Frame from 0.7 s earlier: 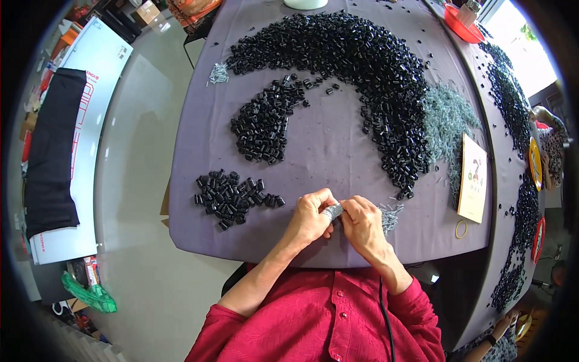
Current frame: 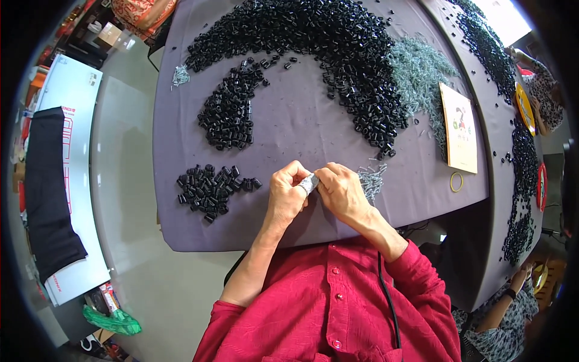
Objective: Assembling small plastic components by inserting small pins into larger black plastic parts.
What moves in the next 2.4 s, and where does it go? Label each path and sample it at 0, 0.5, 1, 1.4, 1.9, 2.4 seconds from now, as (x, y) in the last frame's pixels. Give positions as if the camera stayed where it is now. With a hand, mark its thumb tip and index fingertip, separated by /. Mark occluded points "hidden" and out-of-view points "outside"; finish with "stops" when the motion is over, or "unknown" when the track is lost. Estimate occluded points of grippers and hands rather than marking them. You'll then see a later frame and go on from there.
left hand: (312, 177)/(309, 182) (313, 175)/(316, 179) (280, 172)/(279, 172) (263, 114)/(261, 114) (273, 66)/(273, 62) (255, 64)/(257, 57)
right hand: (319, 183)/(320, 179) (323, 182)/(324, 177) (375, 162)/(374, 157) (357, 160)/(357, 158) (346, 174)/(346, 170) (343, 171)/(344, 167)

